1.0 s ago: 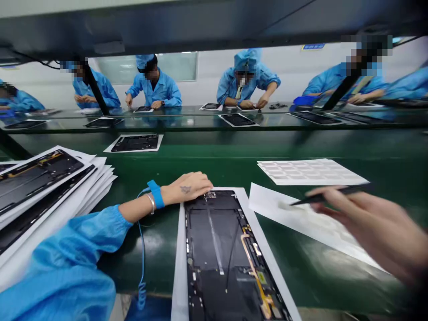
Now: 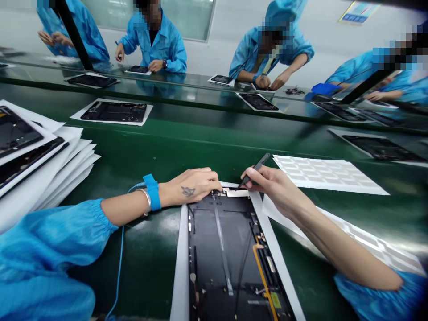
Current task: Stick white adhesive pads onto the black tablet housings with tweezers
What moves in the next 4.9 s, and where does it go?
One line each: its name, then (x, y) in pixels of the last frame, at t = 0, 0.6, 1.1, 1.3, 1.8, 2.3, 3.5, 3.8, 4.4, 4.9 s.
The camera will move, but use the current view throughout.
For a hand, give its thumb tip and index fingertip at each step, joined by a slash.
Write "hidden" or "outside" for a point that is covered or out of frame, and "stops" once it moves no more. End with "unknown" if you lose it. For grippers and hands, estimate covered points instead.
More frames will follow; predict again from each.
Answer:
black tweezers: (253, 171) (253, 171) (253, 170) (253, 172) (249, 183) (250, 187) (276, 181) (274, 181) (278, 182) (258, 188)
left hand: (213, 187)/(219, 192) (214, 187)/(219, 192) (213, 187)/(223, 191) (213, 186)/(223, 192) (211, 186)/(221, 191) (211, 186)/(220, 191) (215, 192)/(230, 194) (214, 192)/(230, 194) (218, 190)/(233, 192) (212, 188)/(220, 193)
right hand: (244, 168)/(245, 180) (243, 169)/(244, 181) (242, 169)/(243, 180) (243, 170)/(243, 181) (238, 183)/(233, 188) (238, 188)/(232, 189) (266, 179)/(257, 184) (265, 180)/(256, 186) (263, 181)/(253, 179) (247, 188)/(241, 193)

